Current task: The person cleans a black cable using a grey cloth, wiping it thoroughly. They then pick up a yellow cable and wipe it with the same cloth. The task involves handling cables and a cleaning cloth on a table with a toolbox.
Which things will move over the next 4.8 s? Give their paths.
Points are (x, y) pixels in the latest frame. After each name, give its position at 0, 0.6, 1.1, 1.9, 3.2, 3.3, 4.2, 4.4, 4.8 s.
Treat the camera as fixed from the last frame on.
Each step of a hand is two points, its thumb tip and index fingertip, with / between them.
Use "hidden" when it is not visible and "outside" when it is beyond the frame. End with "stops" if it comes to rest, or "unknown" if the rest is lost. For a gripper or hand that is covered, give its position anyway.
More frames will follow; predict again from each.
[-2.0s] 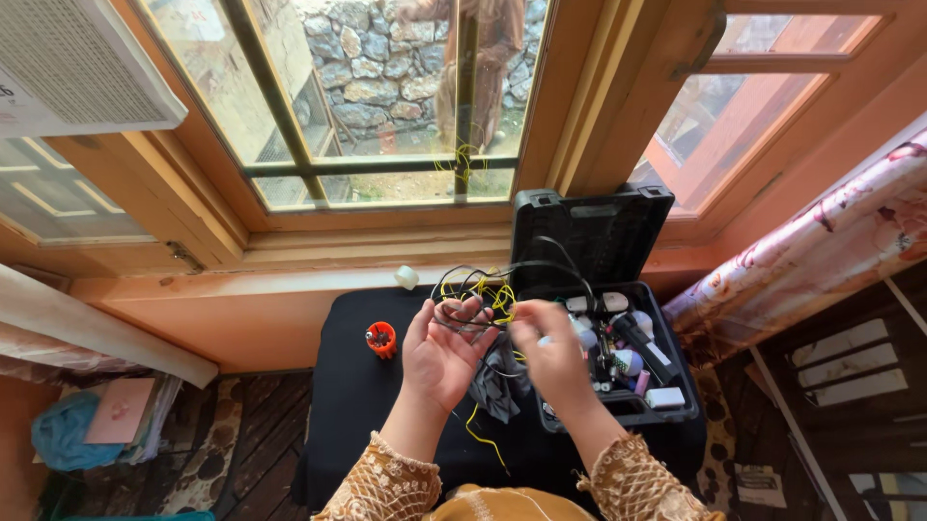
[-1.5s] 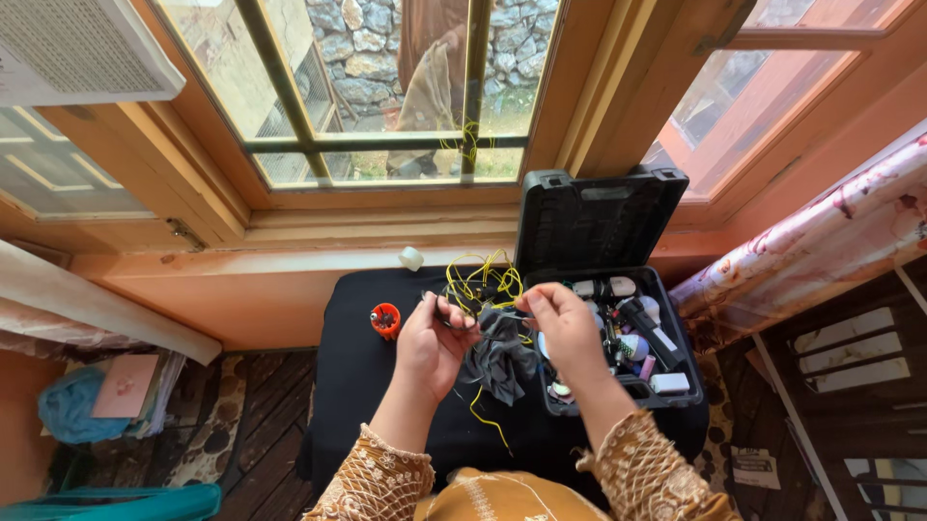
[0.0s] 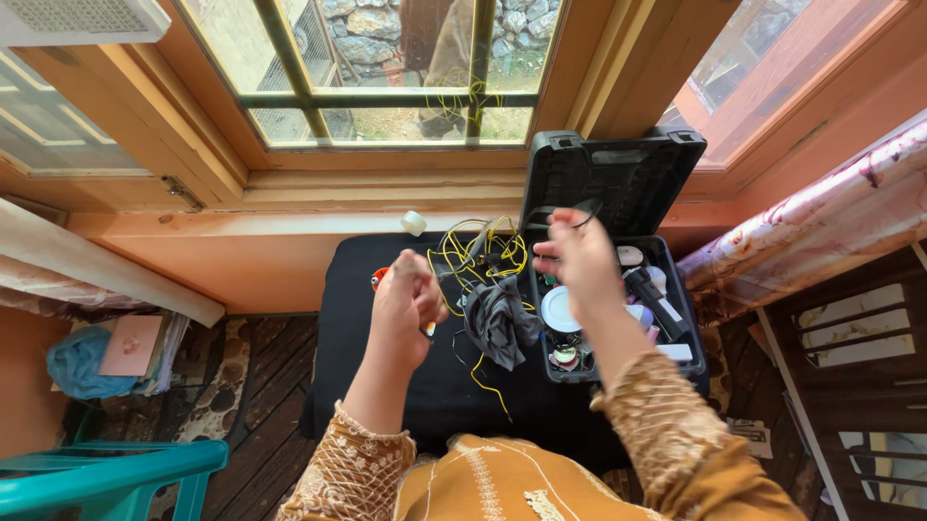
black cable: (435, 282) (493, 287) (484, 279) (489, 295) (457, 271) (453, 271) (508, 298) (497, 301) (435, 264)
left hand: (413, 256)/(420, 279) (486, 257)/(499, 288) (500, 281)/(477, 255) (452, 242)/(479, 262) (429, 241)/(493, 240) (438, 246)/(472, 237) (485, 265)/(524, 330) (462, 269)/(517, 317) (459, 269)/(465, 231)
right hand: (559, 225)/(554, 219) (528, 273)/(516, 270) (486, 333)/(471, 308) (519, 305)/(531, 294) (485, 297)/(478, 304) (476, 318)/(476, 315) (506, 258)/(506, 259) (503, 264)/(491, 285) (468, 310)/(464, 313)

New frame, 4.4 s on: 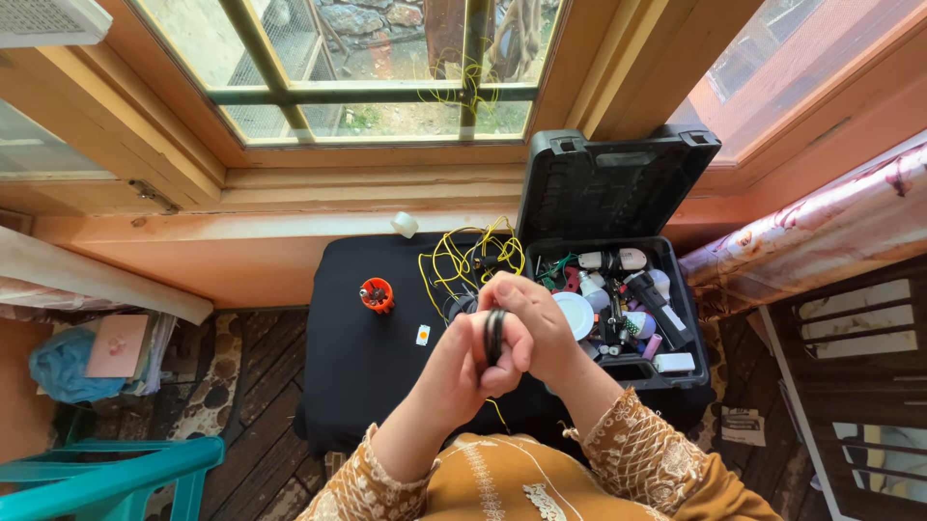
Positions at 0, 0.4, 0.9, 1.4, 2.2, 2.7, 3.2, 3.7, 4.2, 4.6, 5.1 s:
black cable: (494, 336) (426, 297) (470, 300) (481, 361) (400, 299) (445, 327) (451, 348) (410, 303) (425, 308) (452, 332) (460, 341)
left hand: (455, 311)/(517, 357) (451, 318)/(457, 268) (529, 324)/(506, 321) (484, 397)/(481, 417) (403, 360)/(400, 232) (471, 410)/(472, 349) (373, 404)/(506, 343) (442, 345)/(412, 239) (462, 322)/(457, 265) (471, 358)/(497, 352) (464, 344)/(479, 386)
right hand: (500, 291)/(487, 310) (463, 339)/(459, 340) (520, 301)/(520, 301) (475, 332)/(486, 298) (479, 319)/(480, 309) (463, 334)/(454, 318) (471, 311)/(456, 315) (464, 359)/(466, 347) (454, 353)/(456, 346) (470, 339)/(483, 318) (478, 329)/(467, 347)

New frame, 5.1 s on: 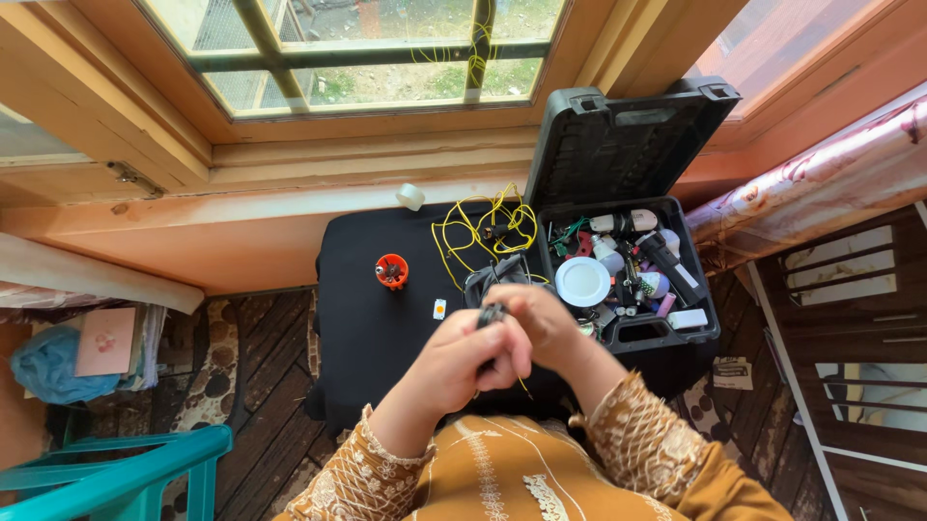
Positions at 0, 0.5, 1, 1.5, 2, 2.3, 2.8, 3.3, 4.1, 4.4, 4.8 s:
black cable: (491, 317) (443, 269) (513, 299) (502, 286) (463, 236) (488, 228) (543, 287) (460, 247) (503, 283) (456, 266) (420, 265)
left hand: (500, 322)/(518, 363) (476, 272)/(475, 219) (526, 312)/(533, 335) (519, 286)/(536, 308) (494, 219)/(491, 180) (512, 223)/(507, 188) (552, 259)/(571, 294) (433, 214)/(454, 216) (510, 273)/(521, 306) (455, 251)/(478, 275) (433, 247)/(440, 228)
right hand: (507, 303)/(493, 322) (502, 362)/(504, 347) (536, 314)/(541, 292) (523, 268)/(520, 270) (523, 289)/(512, 279) (561, 273)/(560, 261) (558, 259)/(572, 236) (513, 305)/(513, 301) (519, 269)/(522, 252) (488, 274)/(496, 289) (502, 324)/(509, 316)

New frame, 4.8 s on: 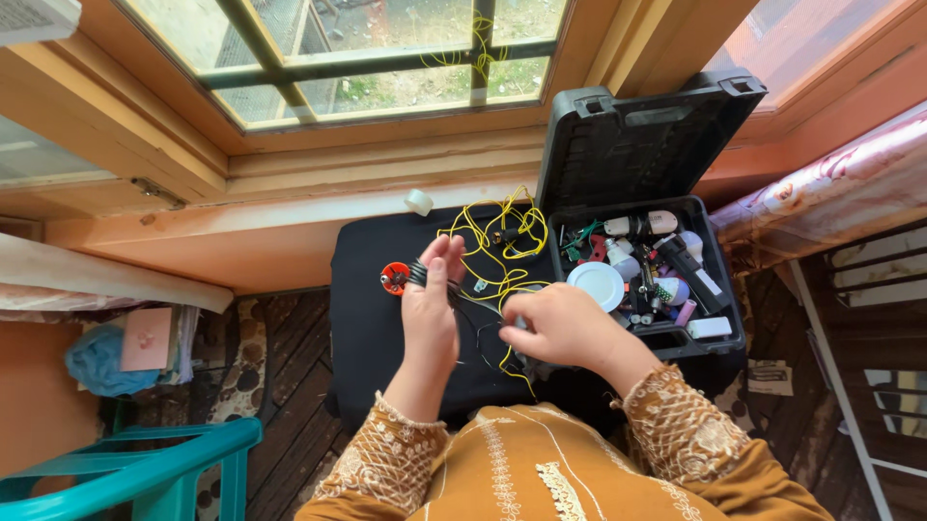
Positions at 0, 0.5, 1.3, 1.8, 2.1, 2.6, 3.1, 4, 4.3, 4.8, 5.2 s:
black cable: (424, 276) (459, 309) (439, 312) (533, 298) (619, 309) (703, 305) (739, 322) (611, 325) (563, 356) (528, 335) (534, 299)
left hand: (437, 258)/(446, 238) (483, 318)/(486, 331) (450, 290)/(476, 279) (564, 303)/(572, 302) (637, 326)/(626, 336) (703, 315)/(691, 341) (731, 319)/(736, 358) (624, 322)/(620, 308) (564, 353)/(556, 340) (529, 322)/(523, 303) (534, 287)/(526, 299)
right hand: (507, 337)/(515, 328) (571, 235)/(575, 245) (481, 364)/(492, 358) (569, 363)/(574, 358) (646, 362)/(657, 352) (743, 335)/(753, 329) (762, 324)/(778, 312) (631, 293)/(629, 304) (576, 305)/(583, 316) (522, 313)/(523, 329) (548, 324)/(555, 303)

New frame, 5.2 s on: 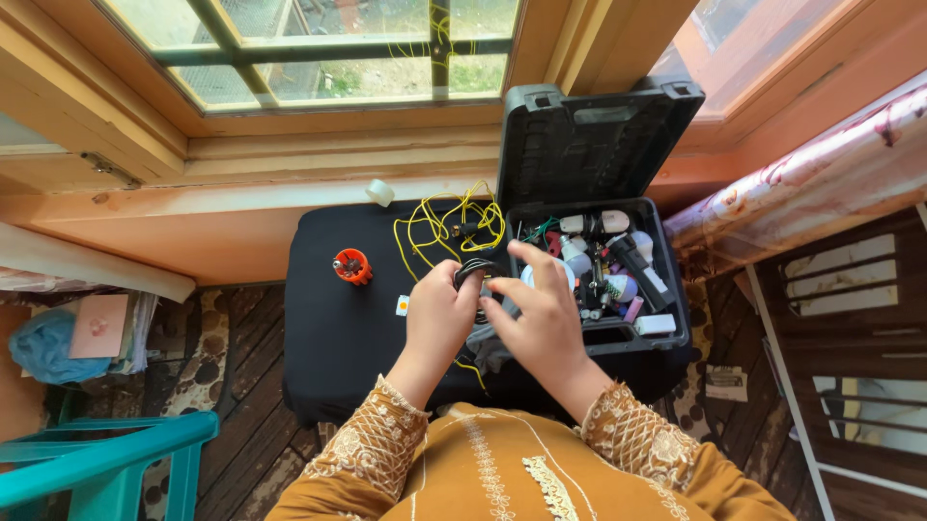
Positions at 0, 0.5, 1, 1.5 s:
black cable: (477, 284) (505, 285) (502, 265) (541, 299)
left hand: (479, 273)/(472, 285) (511, 270)/(505, 283) (500, 281)/(496, 267) (546, 322)/(533, 302)
right hand: (487, 306)/(494, 287) (524, 278)/(517, 283) (553, 306)/(566, 330) (523, 227)/(514, 241)

